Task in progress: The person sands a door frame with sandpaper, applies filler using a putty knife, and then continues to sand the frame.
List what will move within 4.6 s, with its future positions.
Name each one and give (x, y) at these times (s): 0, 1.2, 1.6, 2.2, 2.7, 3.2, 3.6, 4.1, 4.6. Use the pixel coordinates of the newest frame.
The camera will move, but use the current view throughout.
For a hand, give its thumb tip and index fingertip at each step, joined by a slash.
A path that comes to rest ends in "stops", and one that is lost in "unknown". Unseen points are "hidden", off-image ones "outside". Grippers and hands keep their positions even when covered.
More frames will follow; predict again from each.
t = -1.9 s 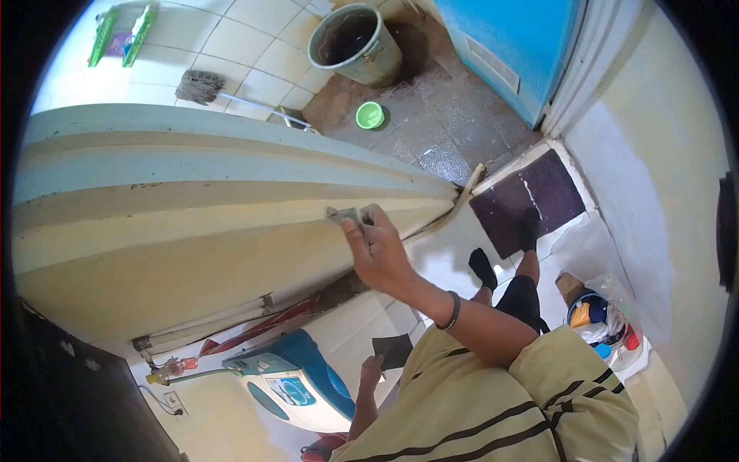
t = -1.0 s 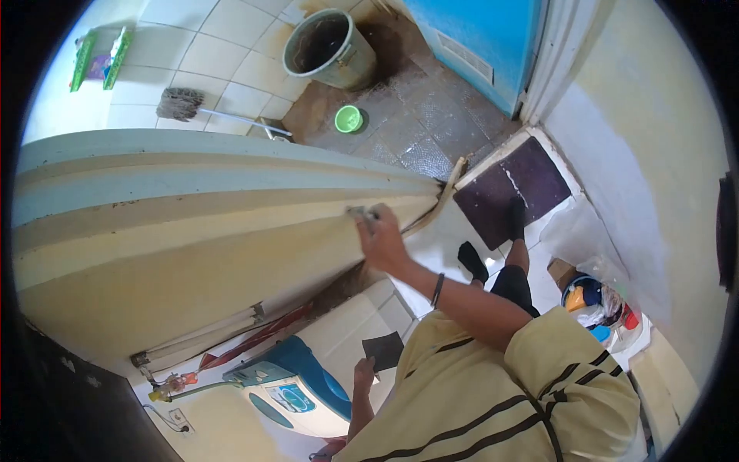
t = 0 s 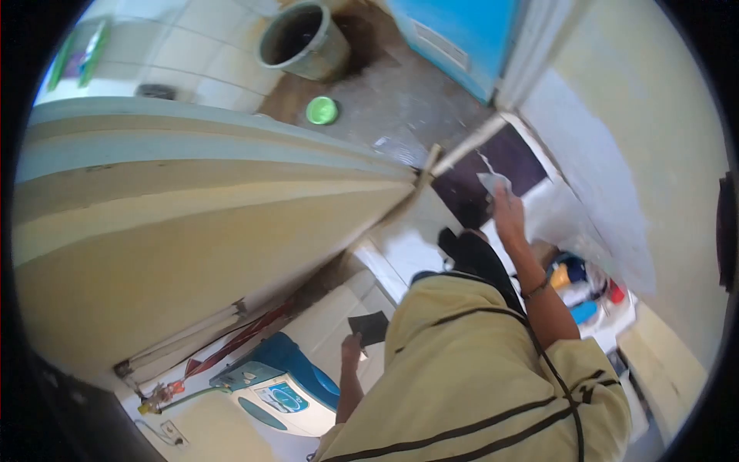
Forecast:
folded gray sandpaper: (494, 184) (62, 243) (26, 257) hidden hidden hidden hidden hidden hidden
flat black sandpaper sheet: (369, 328) hidden (398, 336) hidden hidden hidden hidden (346, 296) (332, 302)
left hand: (361, 336)/(364, 344) (401, 339)/(404, 341) (384, 327)/(389, 329) (368, 308)/(373, 309) (363, 303)/(370, 304) (363, 306)/(370, 306) (364, 308)/(372, 307) (339, 313)/(344, 308) (324, 324)/(324, 318)
right hand: (499, 182)/(490, 201) (79, 287)/(49, 242) unknown

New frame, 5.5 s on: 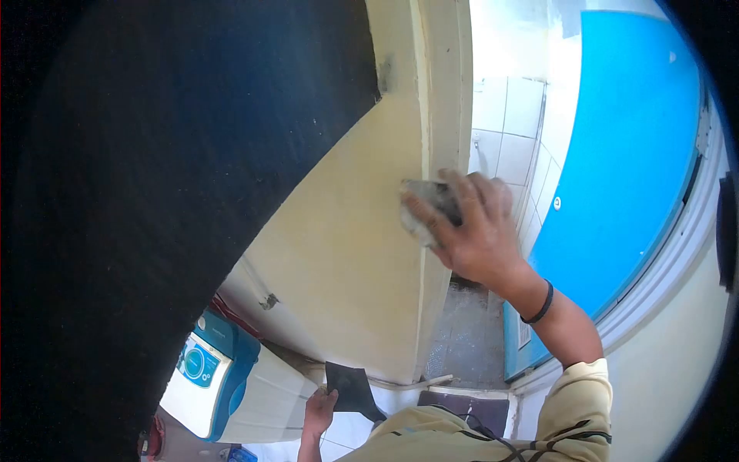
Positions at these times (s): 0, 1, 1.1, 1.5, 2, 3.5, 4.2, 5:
folded gray sandpaper: (427, 209) (405, 222) (411, 199) (398, 182) (417, 200) (418, 200) (406, 196) (422, 231)
right hand: (433, 230)/(412, 194) (423, 237)/(399, 202) (430, 216)/(416, 177) (425, 196)/(412, 165) (440, 204)/(401, 188) (436, 221)/(422, 193) (417, 217)/(402, 189) (437, 239)/(410, 219)

